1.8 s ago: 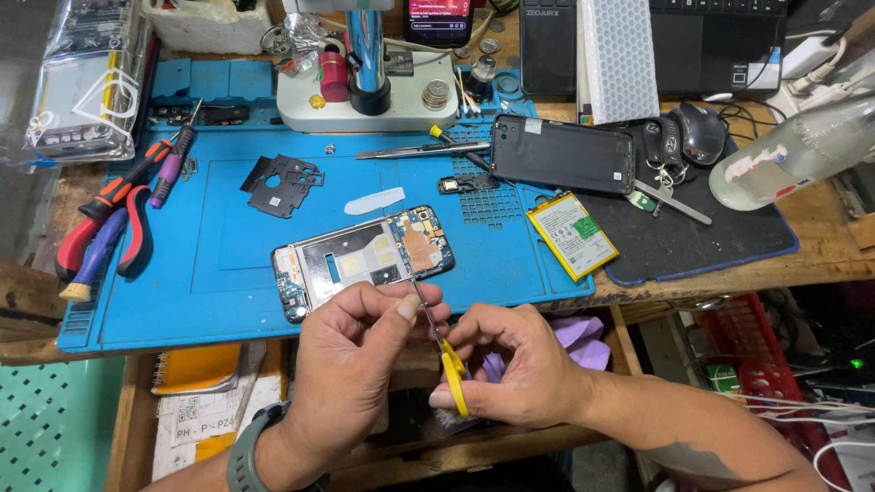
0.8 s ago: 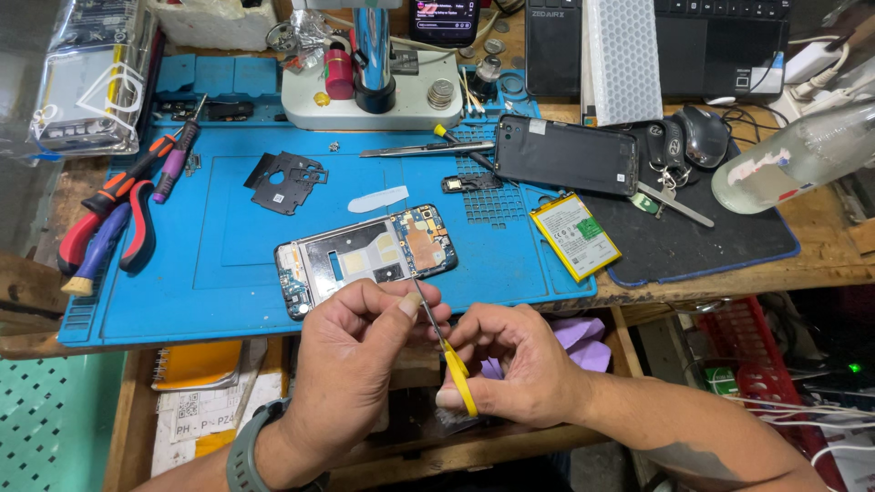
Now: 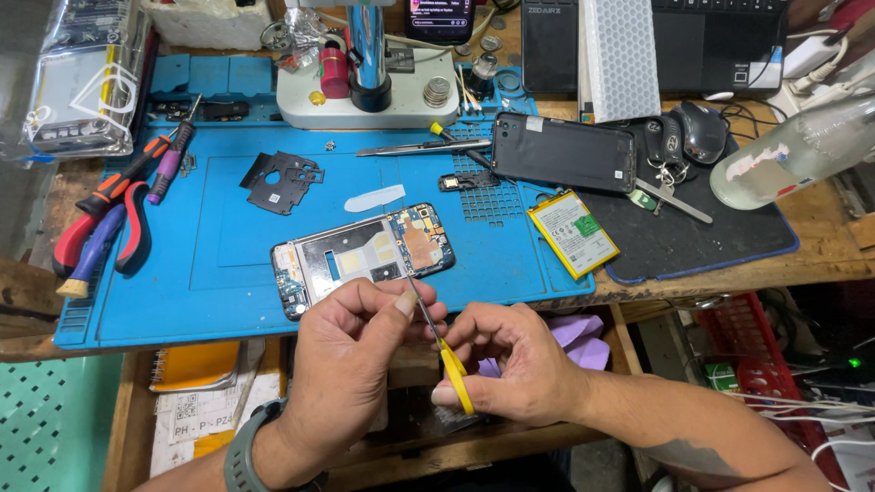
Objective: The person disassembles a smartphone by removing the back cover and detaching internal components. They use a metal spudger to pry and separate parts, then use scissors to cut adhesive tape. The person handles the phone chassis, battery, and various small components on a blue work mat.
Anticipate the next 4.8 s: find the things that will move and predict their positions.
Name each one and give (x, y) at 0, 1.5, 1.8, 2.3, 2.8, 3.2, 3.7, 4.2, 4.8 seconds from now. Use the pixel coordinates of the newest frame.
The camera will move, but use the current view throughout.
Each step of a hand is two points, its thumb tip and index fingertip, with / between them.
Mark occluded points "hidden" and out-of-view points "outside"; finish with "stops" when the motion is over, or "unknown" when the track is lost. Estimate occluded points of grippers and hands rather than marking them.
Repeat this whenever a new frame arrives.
yellow-handled scissors: (444, 348) (455, 336) (458, 328) (521, 288) (672, 204) (671, 204) (666, 215) (652, 207) (509, 348)
left hand: (402, 296)/(410, 309) (395, 289)/(409, 302) (392, 284)/(407, 295) (412, 260)/(426, 268) (499, 253)/(481, 267) (511, 227)/(493, 247) (508, 257)/(501, 251) (453, 256)/(456, 225) (384, 336)/(384, 345)
right hand: (447, 399)/(451, 360) (481, 361)/(447, 355) (499, 347)/(448, 354) (572, 315)/(504, 316) (747, 244)/(639, 241) (745, 245)/(638, 241) (716, 261)/(626, 246) (676, 256)/(603, 224) (502, 399)/(485, 340)

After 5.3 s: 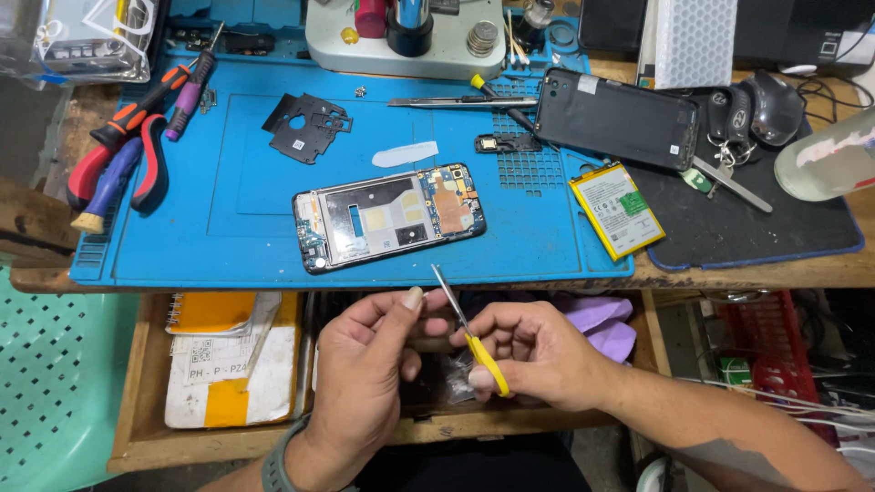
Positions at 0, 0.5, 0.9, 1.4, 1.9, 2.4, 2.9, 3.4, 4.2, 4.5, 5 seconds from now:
left hand: (409, 297)/(426, 300) (409, 292)/(424, 298) (410, 292)/(427, 298) (408, 304)/(427, 301) (410, 293)/(403, 274) (412, 290)/(405, 276) (412, 290)/(406, 277) (414, 292)/(406, 271) (403, 303)/(418, 298) stops
right hand: (477, 379)/(458, 350) (473, 391)/(452, 354) (471, 392)/(452, 353) (472, 390)/(454, 353) (464, 383)/(446, 346) (463, 380)/(444, 345) (464, 380)/(445, 346) (467, 373)/(447, 343) (469, 385)/(450, 347) (467, 385)/(448, 349) (462, 393)/(443, 357)

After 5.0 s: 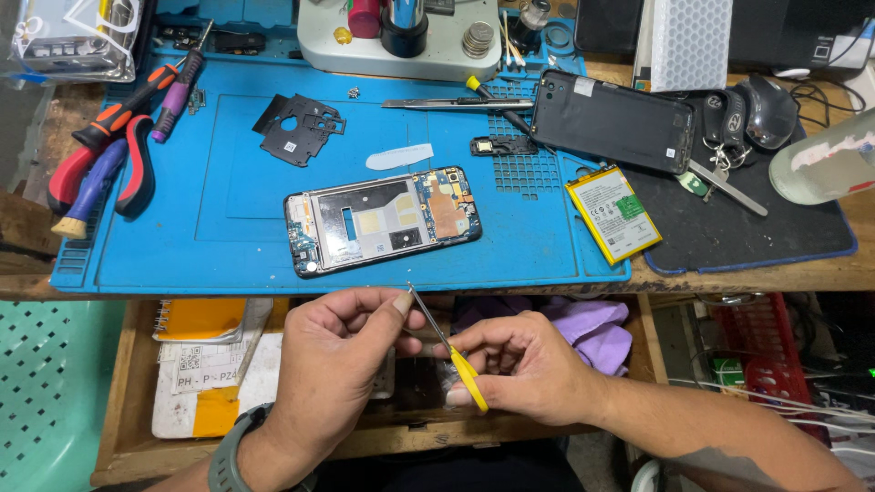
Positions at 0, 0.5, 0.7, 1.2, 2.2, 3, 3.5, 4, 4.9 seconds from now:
yellow-handled scissors: (453, 351) (459, 357) (461, 352) (457, 342) (454, 334) (452, 323) (457, 326) (456, 339) (446, 338)
left hand: (401, 303)/(416, 304) (404, 309)/(419, 315) (406, 305)/(418, 316) (407, 305)/(420, 315) (409, 294)/(421, 310) (410, 283)/(422, 305) (405, 284)/(420, 303) (412, 296)/(424, 312) (408, 301)/(418, 320)
right hand: (458, 398)/(438, 361) (469, 405)/(445, 365) (472, 399)/(446, 361) (475, 385)/(444, 355) (469, 373)/(443, 348) (465, 350)/(438, 339) (471, 355)/(440, 341) (467, 381)/(442, 352) (450, 386)/(434, 337)

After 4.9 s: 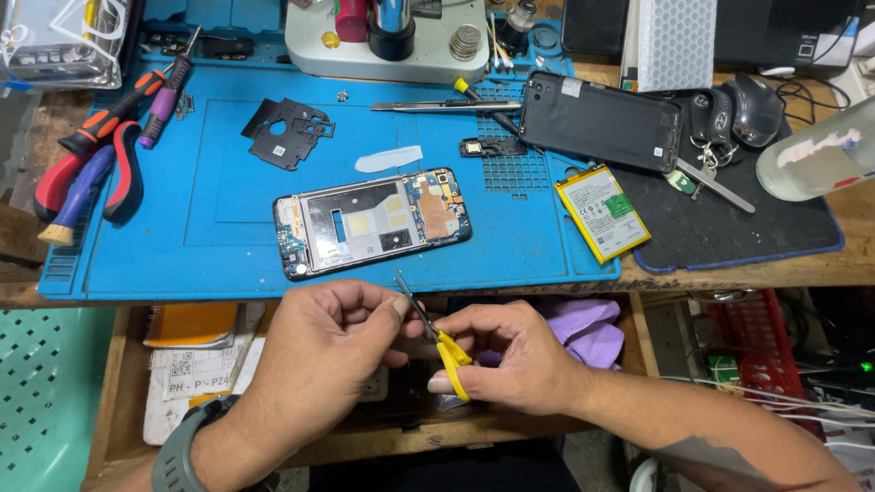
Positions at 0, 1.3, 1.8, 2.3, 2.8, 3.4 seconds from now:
yellow-handled scissors: (440, 340) (443, 344) (444, 339) (441, 332) (442, 330) (510, 333)
left hand: (401, 303)/(411, 323) (401, 303)/(414, 325) (402, 299)/(412, 321) (401, 294)/(412, 313) (402, 292)/(412, 311) (343, 290)/(362, 287)
right hand: (444, 388)/(427, 340) (450, 390)/(431, 351) (449, 384)/(430, 345) (449, 378)/(429, 341) (449, 372)/(433, 342) (507, 378)/(510, 309)

